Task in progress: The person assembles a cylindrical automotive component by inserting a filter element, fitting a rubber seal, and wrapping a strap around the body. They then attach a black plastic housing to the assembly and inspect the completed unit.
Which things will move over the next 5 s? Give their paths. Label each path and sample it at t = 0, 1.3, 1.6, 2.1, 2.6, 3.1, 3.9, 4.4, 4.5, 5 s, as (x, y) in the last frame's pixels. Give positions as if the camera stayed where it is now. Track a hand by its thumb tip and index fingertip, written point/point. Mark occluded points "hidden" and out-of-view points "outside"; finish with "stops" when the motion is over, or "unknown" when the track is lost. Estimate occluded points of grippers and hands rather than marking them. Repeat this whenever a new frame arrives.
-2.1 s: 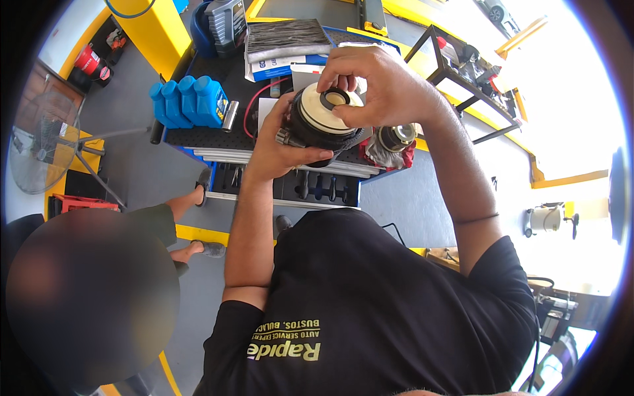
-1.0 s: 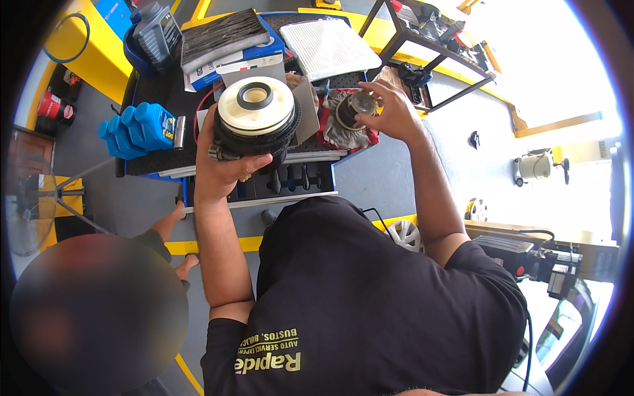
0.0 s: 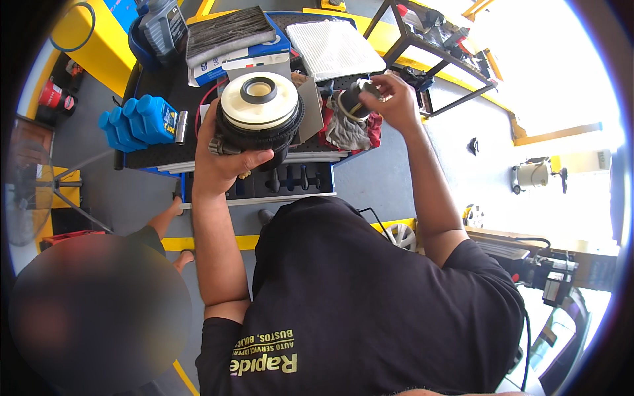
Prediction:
black filter housing with cream filter element: (260, 116) (207, 135) (197, 164) (236, 161) (242, 147) (258, 135) (275, 145) (277, 159) (286, 166) (298, 174)
black rubber O-ring: hidden (274, 132) (281, 127) (296, 114) (323, 94) (247, 118) (274, 133) (290, 150) (297, 158) (311, 167)
left hand: (269, 156)/(245, 95) (211, 179)/(187, 116) (199, 205)/(187, 143) (241, 199)/(225, 135) (256, 188)/(230, 123) (279, 185)/(239, 119) (297, 199)/(239, 112) (294, 215)/(239, 140) (299, 220)/(249, 150) (309, 230)/(260, 156)
right hand: (362, 96)/(370, 82) (295, 143)/(292, 140) (270, 138)/(273, 137) (263, 133)/(268, 129) (368, 74)/(368, 66) (278, 81)/(273, 72) (291, 89)/(284, 86) (289, 98)/(290, 93) (291, 105)/(294, 101) (320, 116)/(318, 106)

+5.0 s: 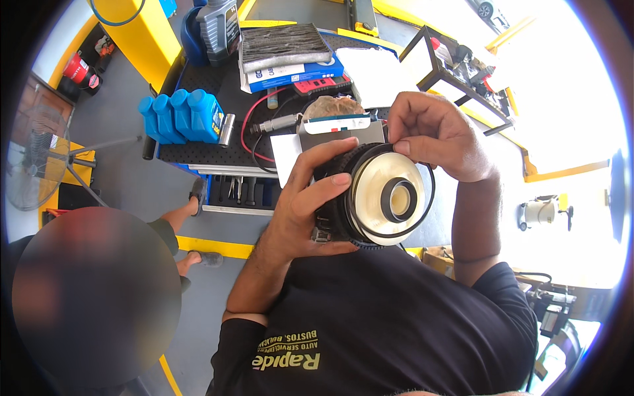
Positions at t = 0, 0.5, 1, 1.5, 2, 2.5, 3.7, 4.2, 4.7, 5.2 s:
black filter housing with cream filter element: (372, 196) (370, 195) (362, 191) (363, 178) (357, 172) (355, 163) (348, 185) (360, 182) (356, 177) (358, 176)
black rubber O-ring: (392, 192) (391, 191) (375, 188) (369, 173) (369, 172) (363, 165) (374, 176) (383, 176) (374, 170) (374, 171)
left hand: (366, 246)/(354, 177) (365, 241)/(354, 172) (361, 239)/(337, 166) (366, 230)/(332, 139) (367, 218)/(332, 136) (364, 206)/(326, 132) (353, 237)/(308, 134) (362, 235)/(324, 129) (337, 211)/(327, 126) (344, 216)/(329, 122)
right hand: (398, 150)/(396, 140) (407, 155)/(392, 143) (417, 190)/(405, 156) (404, 203)/(408, 189) (414, 197)/(410, 191) (385, 209)/(396, 195) (415, 183)/(414, 175) (423, 195)/(426, 180) (404, 200)/(414, 169) (408, 203)/(415, 179)

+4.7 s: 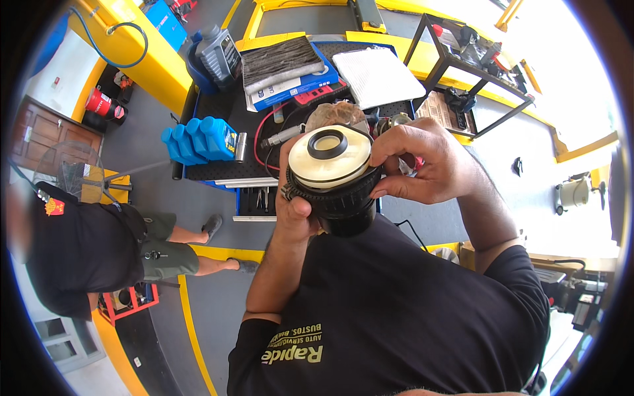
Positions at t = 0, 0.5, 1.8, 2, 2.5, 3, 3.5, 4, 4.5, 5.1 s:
black filter housing with cream filter element: (333, 176) (334, 175) (319, 187) (316, 192) (349, 211) (361, 199) (301, 151) (258, 186) (262, 199) (479, 120)
black rubber O-ring: (332, 168) (332, 170) (326, 185) (323, 189) hidden hidden hidden hidden hidden hidden
open white and teal carton: (336, 135) (336, 135) (336, 135) (336, 135) (336, 135) (336, 135) (336, 135) (328, 164) (375, 171) (493, 134)
left hand: (307, 208)/(309, 134) (316, 212)/(308, 131) (288, 248)/(292, 132) (296, 245)/(285, 134) (345, 218)/(317, 175) (364, 236)/(348, 173) (302, 204)/(259, 119) (229, 233)/(236, 155) (221, 199)/(257, 140) (482, 119)/(467, 106)
right hand: (376, 193)/(377, 163) (379, 196)/(377, 171) (371, 229)/(370, 161) (366, 230)/(367, 163) (392, 224)/(378, 170) (393, 204)/(374, 156) (368, 177)/(349, 87) (347, 187)/(365, 114) (397, 201)/(401, 143) (494, 137)/(495, 131)

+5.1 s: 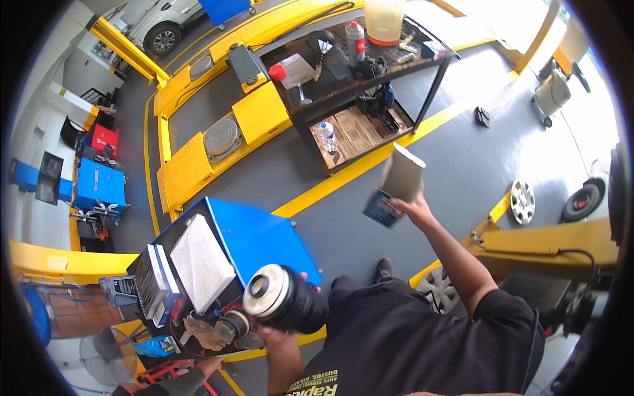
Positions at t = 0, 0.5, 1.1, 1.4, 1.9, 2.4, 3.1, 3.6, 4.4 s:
black filter housing with cream filter element: (285, 299) (282, 146) (293, 73) (308, 50) (327, 64) (333, 64) (324, 94) (275, 131) (242, 144)
open white and teal carton: (394, 186) (290, 50) (295, 57) stops
small blue carton: (432, 49) (432, 49) (432, 49) (432, 49) (432, 49) (436, 48) (423, 29) (378, 24) hidden
left hand: (261, 330)/(276, 270) (271, 156)/(269, 145) (281, 65)/(282, 74) (298, 38)/(294, 48) (319, 49)/(310, 61) (326, 48)/(321, 63) (321, 89)/(306, 96) (271, 129)/(262, 137) (239, 145)/(235, 146)
right hand: (391, 200)/(398, 177) (295, 68)/(301, 37) outside outside outside/(482, 1) (437, 58)/(443, 51) (420, 39)/(423, 27) (279, 82)/(266, 74) (286, 59)/(269, 61)

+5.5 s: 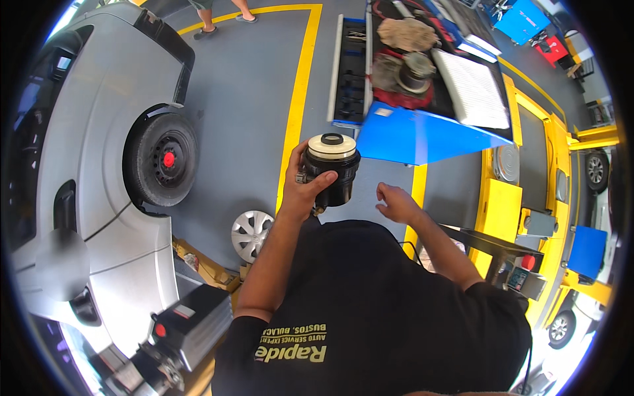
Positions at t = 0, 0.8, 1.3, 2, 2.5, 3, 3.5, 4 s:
black filter housing with cream filter element: (331, 168) (232, 57) (263, 28) (285, 27) (279, 24) (275, 20) (283, 15) outside
shallow tool drawer: (350, 71) (347, 61) (366, 94) hidden hidden hidden hidden hidden
deep blue drawer: hidden hidden (357, 92) (338, 75) (326, 60) stops
left hand: (336, 173)/(317, 140) (230, 51)/(236, 49) (261, 21)/(269, 25) (282, 22)/(294, 27) (277, 19)/(288, 24) (275, 15)/(282, 20) (280, 11)/(290, 13) outside
right hand: (380, 205)/(380, 197) (313, 98)/(316, 102) (347, 104)/(348, 106) (316, 104)/(316, 103) (297, 88)/(297, 93) (300, 82)/(299, 90) (296, 79)/(295, 83) outside

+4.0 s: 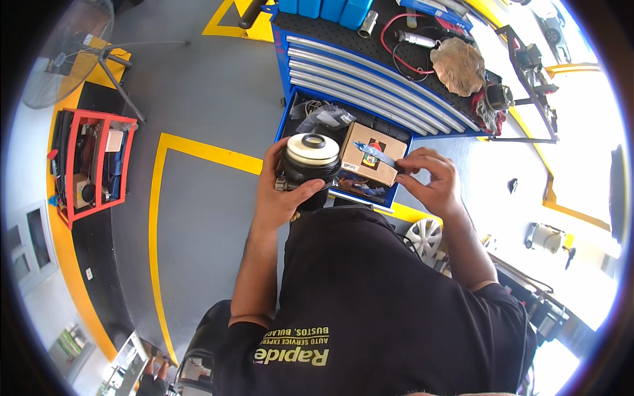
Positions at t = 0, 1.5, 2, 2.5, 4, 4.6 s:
black filter housing with cream filter element: (311, 168) (318, 145) (321, 137) (312, 141) (317, 154) (324, 166)
flat dark grease applicator strip: (377, 155) (393, 166) (388, 167) (401, 159) (412, 183) (422, 176)
left hand: (321, 183)/(292, 140) (342, 181)/(296, 103) (342, 179)/(290, 98) (337, 180)/(276, 94) (339, 205)/(263, 95) (336, 214)/(284, 99)
right hand: (398, 180)/(398, 163) (437, 178)/(435, 173) (429, 179)/(434, 171) (437, 173)/(440, 165) (448, 198)/(455, 187) (452, 190)/(463, 180)

